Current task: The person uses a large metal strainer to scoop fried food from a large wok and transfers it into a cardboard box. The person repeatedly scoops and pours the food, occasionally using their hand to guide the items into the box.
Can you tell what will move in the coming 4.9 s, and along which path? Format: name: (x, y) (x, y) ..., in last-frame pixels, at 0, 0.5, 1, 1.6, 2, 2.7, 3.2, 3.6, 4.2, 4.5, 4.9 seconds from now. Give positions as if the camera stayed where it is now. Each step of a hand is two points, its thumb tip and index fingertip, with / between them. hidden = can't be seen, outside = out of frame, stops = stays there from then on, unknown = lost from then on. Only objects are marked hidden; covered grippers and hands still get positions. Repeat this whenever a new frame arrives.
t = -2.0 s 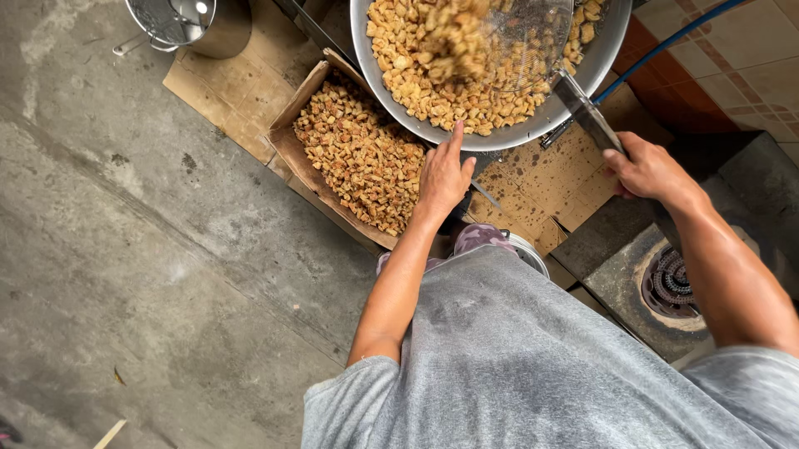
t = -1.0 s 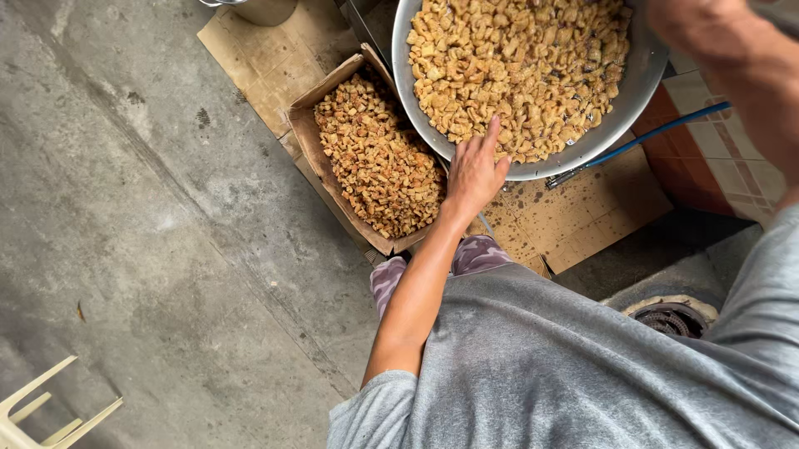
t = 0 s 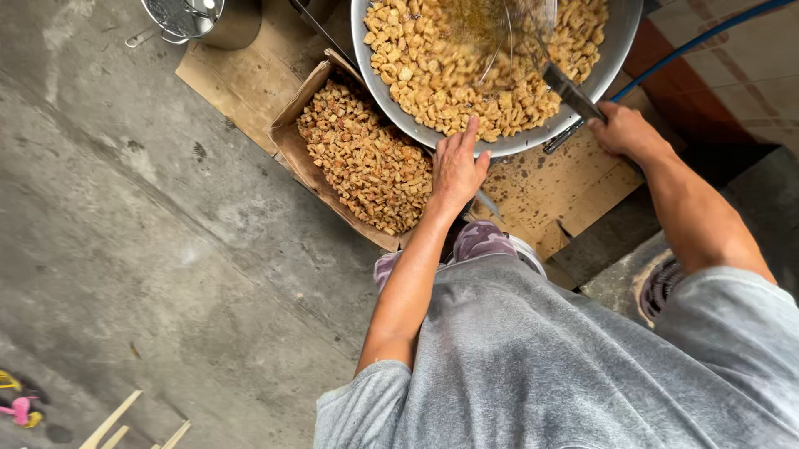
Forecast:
large long-handled metal wire strainer: (554, 77) (597, 80) (527, 145) (514, 109) (535, 114) (520, 132) (534, 89) (515, 122) (503, 179) (490, 197) (498, 191)
left hand: (488, 155)/(470, 116) (475, 168)/(460, 128) (462, 190)/(462, 151) (448, 199)/(451, 158) (455, 208)/(455, 167) (436, 201)/(454, 172) (439, 172)/(461, 128) (423, 179)/(447, 147) (408, 202)/(423, 191) (392, 196)/(429, 181) (382, 193)/(423, 176)
right hand: (592, 120)/(594, 115) (594, 166)/(616, 126) (504, 181)/(511, 177) (496, 165)/(501, 152) (520, 154)/(526, 152) (470, 166)/(493, 163) (480, 119)/(499, 118) (464, 141)/(470, 144) (441, 178)/(459, 189) stops

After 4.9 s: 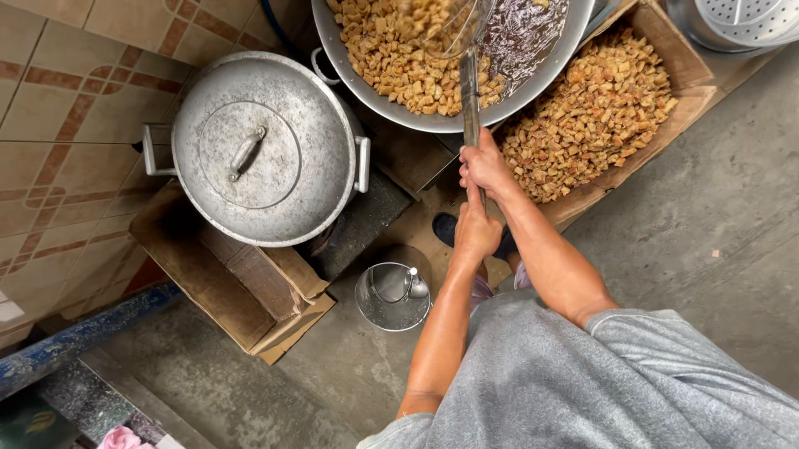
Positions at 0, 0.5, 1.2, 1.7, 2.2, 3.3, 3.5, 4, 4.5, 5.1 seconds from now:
large long-handled metal wire strainer: (468, 72) (487, 96) (572, 159) (578, 134) (547, 124) (535, 80) (533, 81) (517, 92) (531, 60) (510, 16)
left hand: (489, 219)/(463, 174) (497, 227)/(477, 185) (521, 281)/(515, 240) (538, 290)/(528, 242) (538, 267)/(513, 221) (560, 262)/(529, 199) (575, 248)/(541, 187) (515, 197)/(501, 155) (499, 191)/(479, 152) (495, 164)/(468, 129)
right hand: (467, 153)/(469, 129) (479, 168)/(485, 146) (525, 220)/(540, 201) (536, 218)/(546, 191) (522, 202)/(527, 178) (533, 178)/(539, 144) (541, 170)/(536, 153) (550, 163)/(558, 138) (568, 107)/(571, 85) (554, 62)/(554, 38)

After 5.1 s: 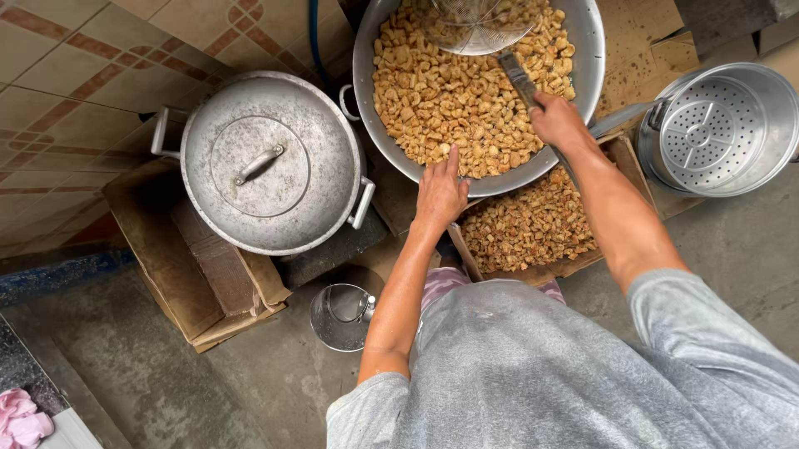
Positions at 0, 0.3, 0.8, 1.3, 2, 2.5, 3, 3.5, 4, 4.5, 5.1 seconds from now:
large long-handled metal wire strainer: (509, 65) (512, 51) (489, 84) (484, 86) (487, 111) (494, 114) (503, 121) (520, 112) (514, 95) (502, 97) (493, 109)
left hand: (467, 182)/(450, 146) (468, 190)/(448, 154) (465, 188)/(447, 153) (464, 181)/(445, 150) (466, 181)/(447, 150) (467, 196)/(449, 162) (464, 186)/(448, 151) (461, 187)/(447, 151) (458, 189)/(447, 152) (464, 187)/(455, 153) (471, 185)/(458, 151)
right hand: (537, 111)/(542, 94) (546, 90)/(546, 75) (537, 119)/(531, 102) (536, 119)/(520, 100) (536, 151)/(528, 127) (534, 146)/(532, 127) (546, 157)/(543, 141) (551, 161)/(555, 143) (536, 153)/(542, 139) (521, 148)/(529, 131) (531, 153)/(531, 137)

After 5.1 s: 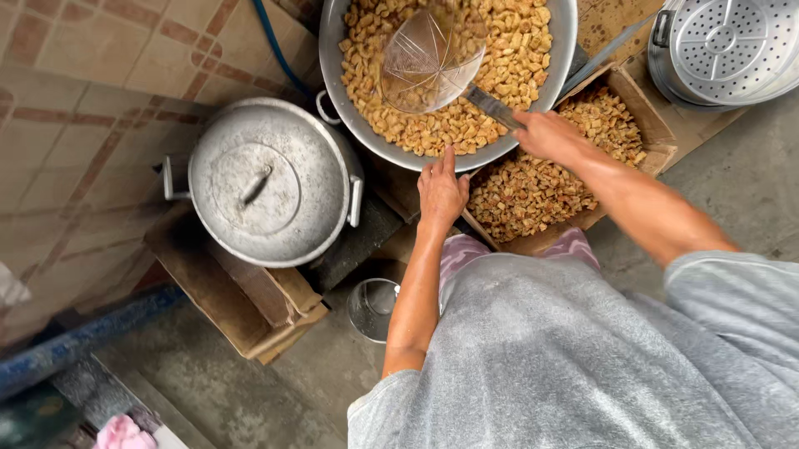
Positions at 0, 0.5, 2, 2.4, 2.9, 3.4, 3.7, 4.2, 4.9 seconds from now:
large long-handled metal wire strainer: (477, 96) (475, 99) (454, 58) (437, 115) (403, 84) (398, 46) (405, 93) (384, 130) (390, 85)
left hand: (465, 178)/(446, 145) (467, 176)/(442, 149) (491, 147)/(452, 144) (506, 137)/(466, 155) (552, 66)/(505, 64) (520, 36)/(475, 63) (522, 103)/(474, 117) (524, 111)/(473, 138) (549, 22)/(492, 39)
right hand: (523, 137)/(520, 119) (539, 118)/(528, 100) (509, 32)/(496, 29) (487, 122)/(486, 119) (477, 80)/(453, 68) (463, 59)/(457, 42) (461, 108)/(454, 101) (449, 135)/(451, 128) (455, 76)/(454, 64)

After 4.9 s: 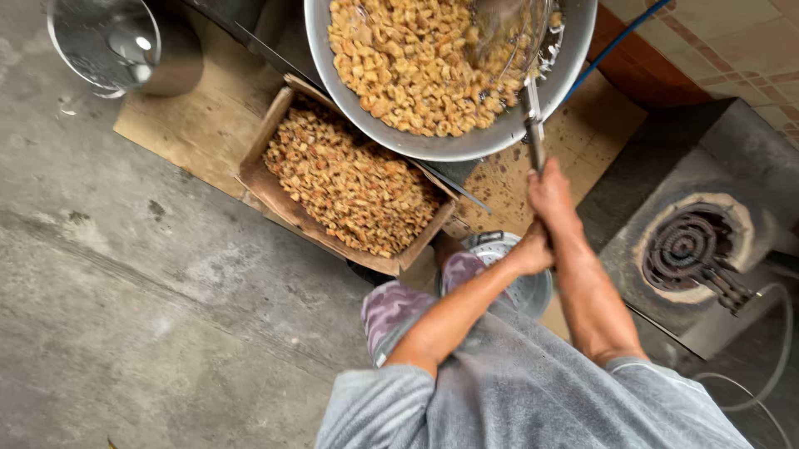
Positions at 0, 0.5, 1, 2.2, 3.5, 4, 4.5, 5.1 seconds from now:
large long-handled metal wire strainer: (531, 100) (584, 36) (572, 47) hidden (589, 77) (519, 121) (517, 99) (510, 90)
left hand: (574, 249)/(562, 202) (497, 143)/(483, 105) (474, 134)/(458, 100) (478, 122)/(463, 82) (470, 151)/(456, 120) (470, 168)/(469, 134) (457, 169)/(456, 136) (478, 204)/(460, 156)
right hand: (532, 169)/(541, 167) (614, 83)/(620, 74) (619, 115)/(639, 118) (609, 2)/outside (589, 141)/(603, 139) (494, 168)/(495, 170) (500, 160)/(508, 164) (495, 132)/(500, 141)

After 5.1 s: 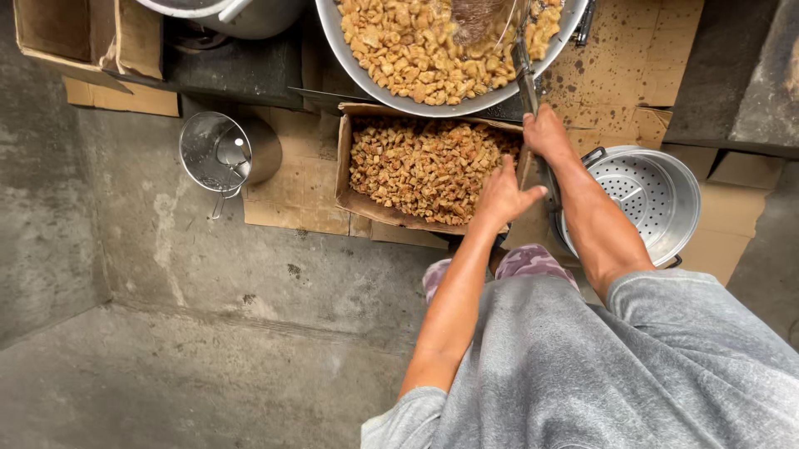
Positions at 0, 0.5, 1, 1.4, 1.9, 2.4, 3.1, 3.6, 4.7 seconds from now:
large long-handled metal wire strainer: (522, 65) (534, 49) (491, 1) (470, 24) (504, 56) (489, 99) (500, 92) (502, 138) (496, 175)
left hand: (544, 193)/(504, 157) (515, 175)/(496, 144) (441, 146)/(437, 93) (433, 148)/(420, 95) (432, 170)/(447, 140) (399, 164)/(420, 136) (396, 183)/(414, 142) (391, 202)/(418, 169) (374, 223)/(406, 190)
right hand: (528, 110)/(538, 115) (506, 116)/(521, 112) (454, 72)/(459, 74) (436, 87)/(440, 91) (454, 119)/(472, 120) (436, 130)/(444, 134) (435, 132)/(440, 134) (432, 164)/(442, 170) (425, 185)/(426, 191)

